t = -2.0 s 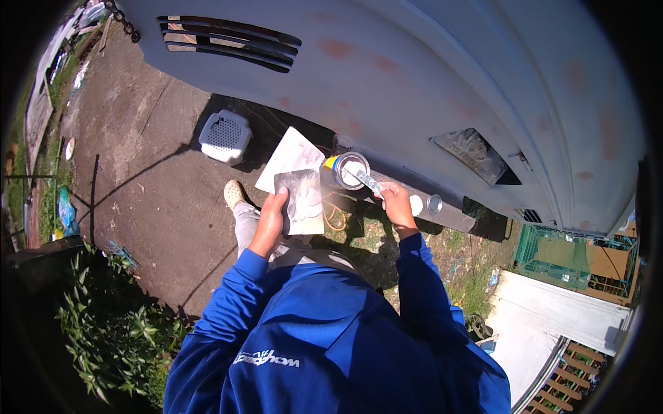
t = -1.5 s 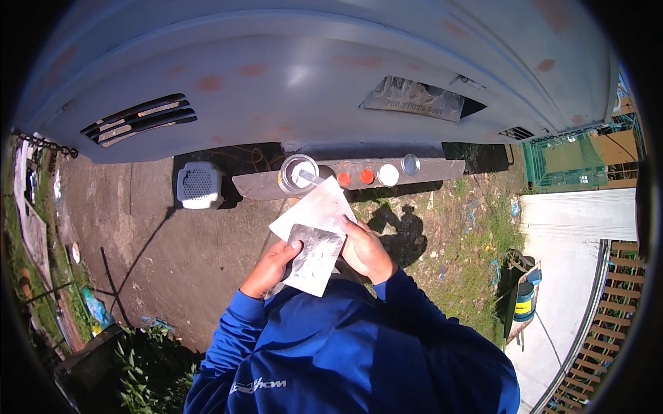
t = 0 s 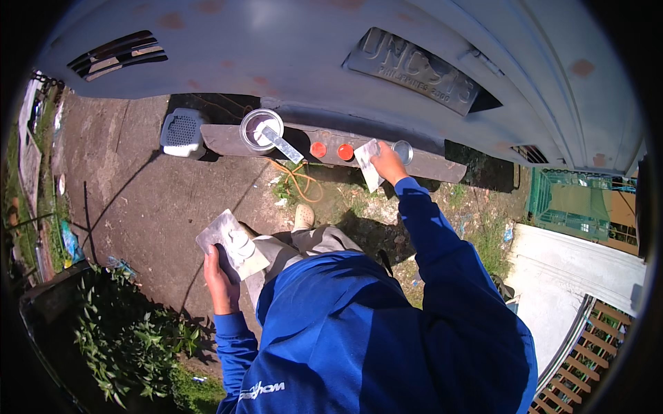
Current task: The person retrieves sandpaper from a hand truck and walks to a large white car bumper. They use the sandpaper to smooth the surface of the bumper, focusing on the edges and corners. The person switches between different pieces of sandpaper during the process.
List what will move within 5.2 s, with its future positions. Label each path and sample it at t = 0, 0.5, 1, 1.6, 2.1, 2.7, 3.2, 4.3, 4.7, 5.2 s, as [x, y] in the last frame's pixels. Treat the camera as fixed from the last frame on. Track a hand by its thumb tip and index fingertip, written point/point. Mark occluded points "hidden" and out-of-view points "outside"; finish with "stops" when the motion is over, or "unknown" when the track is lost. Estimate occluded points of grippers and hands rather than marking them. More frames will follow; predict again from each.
dark steel filler spreader: [233, 246] [232, 247] [233, 248] [261, 235] [329, 177] [172, 270] [131, 304] [103, 297] [98, 308] [89, 307]
pink-stained filler spreader: [369, 166] [366, 164] [363, 163] [380, 168] [433, 184] [181, 288] [121, 328] [115, 333] [116, 320] [120, 330]
left hand: [209, 247]/[217, 238] [208, 247]/[216, 240] [210, 249]/[217, 242] [246, 233]/[252, 224] [307, 171]/[324, 160] [148, 267]/[160, 240] [117, 302]/[125, 286] [96, 301]/[100, 285] [90, 311]/[91, 295] [84, 312]/[86, 297]
right hand: [372, 157]/[378, 143] [370, 155]/[376, 143] [365, 154]/[370, 143] [383, 161]/[383, 152] [449, 193]/[449, 173] [213, 313]/[176, 304] [139, 346]/[121, 333] [147, 349]/[108, 353] [139, 338]/[118, 334] [138, 347]/[121, 345]

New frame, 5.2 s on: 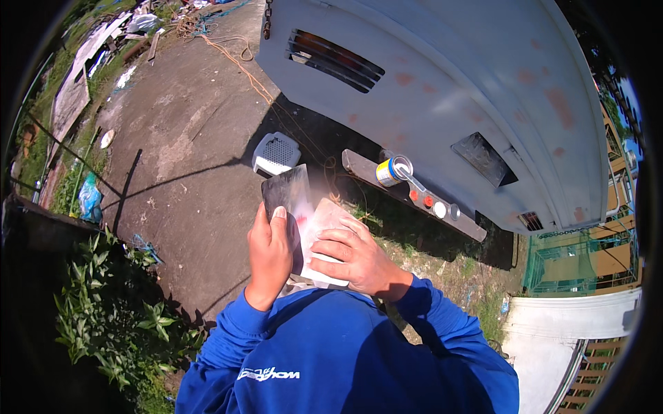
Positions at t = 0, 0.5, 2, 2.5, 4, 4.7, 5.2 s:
dark steel filler spreader: [289, 210] [291, 225] [284, 216] [251, 191] [150, 93] [183, 59] [174, 46]
pink-stained filler spreader: [331, 241] [355, 219] [337, 224] [318, 238] [172, 78] [202, 28] [194, 20]
rusty metal chain: [267, 19] [267, 19] [267, 19] [267, 19] [267, 19] [267, 19] outside
left hand: [277, 212]/[283, 201] [272, 219]/[279, 210] [270, 217]/[274, 205] [243, 202]/[245, 186] [138, 97]/[148, 91] [170, 53]/[183, 53] [165, 39]/[178, 38]
right hand: [335, 268]/[315, 261] [358, 237]/[343, 223] [346, 248]/[329, 238] [323, 267]/[303, 259] [178, 102]/[152, 84] [237, 13]/[238, 14] outside

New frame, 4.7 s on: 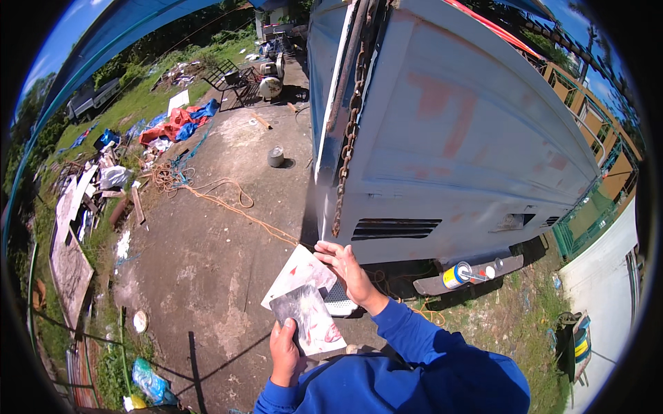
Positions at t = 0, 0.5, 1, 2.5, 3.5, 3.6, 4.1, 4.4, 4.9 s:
dark steel filler spreader: [308, 320] [275, 303] [291, 262] [293, 318] [236, 279] [241, 290] [227, 305] [219, 312] [187, 279]
pink-stained filler spreader: [299, 275] [271, 260] [290, 219] [299, 263] [275, 321] [262, 323] [268, 299] [244, 310] [203, 290]
rusty metal chain: [350, 135] [364, 171] outside hidden hidden hidden hidden hidden hidden
left hand: [287, 319]/[292, 307] [256, 298]/[263, 286] [266, 260]/[271, 250] [274, 306]/[288, 297] [227, 288]/[233, 279] [231, 294]/[237, 284] [218, 311]/[219, 301] [212, 319]/[216, 305] [182, 284]/[185, 278]
right hand: [334, 250]/[322, 241] [375, 233]/[382, 215] unknown

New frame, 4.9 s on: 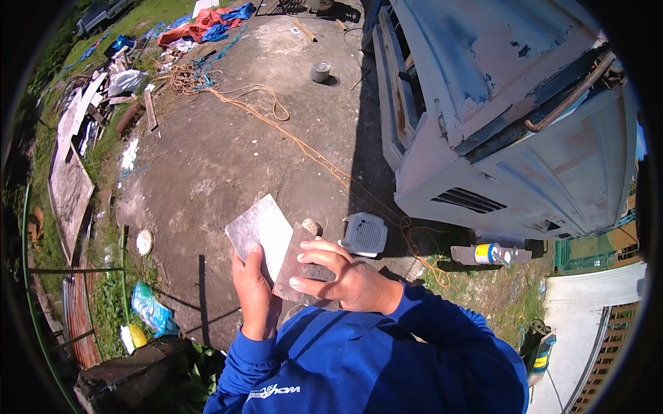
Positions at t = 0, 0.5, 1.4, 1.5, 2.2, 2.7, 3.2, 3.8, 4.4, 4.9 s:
dark steel filler spreader: [260, 236] [279, 107] [318, 27] [317, 20] outside outside outside outside outside outside
pink-stained filler spreader: [307, 267] [336, 103] [324, 27] [339, 32] [365, 7] [368, 0] outside outside outside outside
left hand: [255, 246]/[255, 233] [267, 107]/[270, 102] [312, 24]/[317, 27] [312, 15]/[318, 18] outside outside/[383, 1] outside outside outside outside
right hand: [318, 289]/[293, 286] [338, 126]/[322, 108] [314, 34]/[314, 19] [330, 39]/[332, 27] [349, 11]/[351, 2] [352, 4]/outside outside outside outside outside

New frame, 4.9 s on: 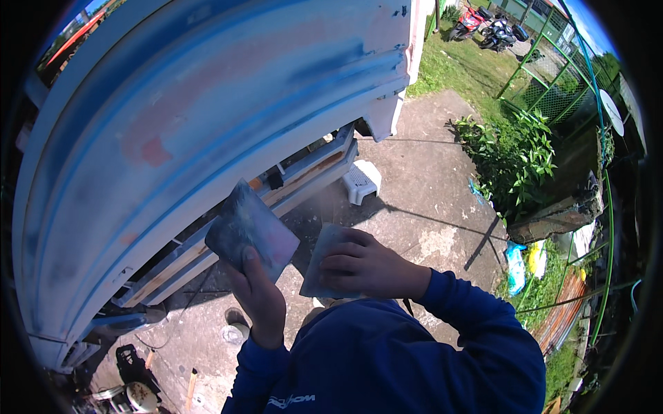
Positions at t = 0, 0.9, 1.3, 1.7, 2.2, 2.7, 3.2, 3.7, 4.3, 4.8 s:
dark steel filler spreader: [252, 233] [305, 250] [262, 236] [279, 248] [285, 250] [290, 257] [290, 249] [272, 243] [274, 248] [249, 235]
pink-stained filler spreader: [331, 262] [346, 223] [329, 260] [336, 247] [328, 264] [341, 237] [349, 247] [328, 266] [327, 241] [321, 258]
left hand: [246, 250]/[238, 231] [291, 254]/[292, 234] [255, 248]/[246, 229] [271, 258]/[266, 239] [280, 259]/[279, 240] [275, 260]/[273, 242] [285, 256]/[283, 237] [263, 251]/[259, 237] [266, 257]/[261, 240] [248, 249]/[241, 232]
right hand: [344, 288]/[323, 285] [361, 250]/[342, 245] [344, 292]/[318, 289] [352, 274]/[327, 270] [341, 286]/[323, 283] [356, 261]/[329, 254] [362, 266]/[339, 262] [339, 298]/[322, 279] [339, 270]/[316, 266] [339, 285]/[315, 281]

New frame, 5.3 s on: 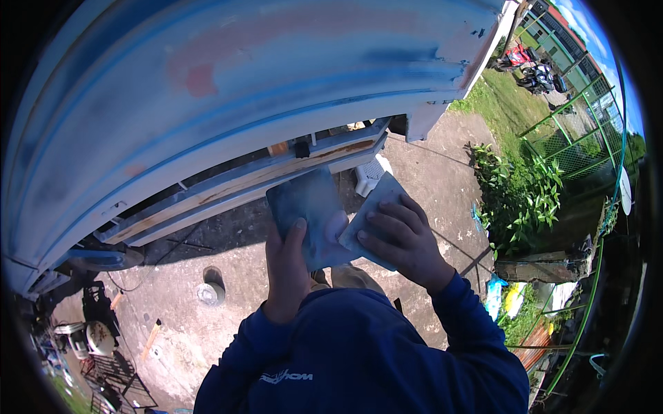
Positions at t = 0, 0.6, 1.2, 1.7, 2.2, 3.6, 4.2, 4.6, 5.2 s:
dark steel filler spreader: [312, 217] [311, 215] [325, 223] [349, 233] [323, 217] [263, 286] [254, 279] [259, 278] [252, 258]
pink-stained filler spreader: [377, 219] [354, 255] [383, 229] [380, 228] [369, 268] [248, 254] [245, 246] [251, 243] [237, 226]
small dark piece of sandpaper: [301, 149] [301, 149] [301, 149] [301, 149] [301, 149] [302, 153] [300, 174] [324, 150] [299, 155]
left hand: [297, 224]/[293, 206] [308, 225]/[304, 204] [309, 225]/[306, 209] [339, 231]/[345, 221] [317, 221]/[315, 207] [250, 289]/[251, 281] [241, 281]/[243, 273] [241, 278]/[248, 270] [251, 268]/[240, 256]
right hand: [378, 250]/[358, 240] [362, 283]/[342, 275] [385, 258]/[367, 246] [384, 255]/[370, 245] [370, 294]/[359, 282] [306, 156]/[302, 161] [306, 175]/[308, 173] [322, 149]/[326, 149] [301, 156]/[300, 159]

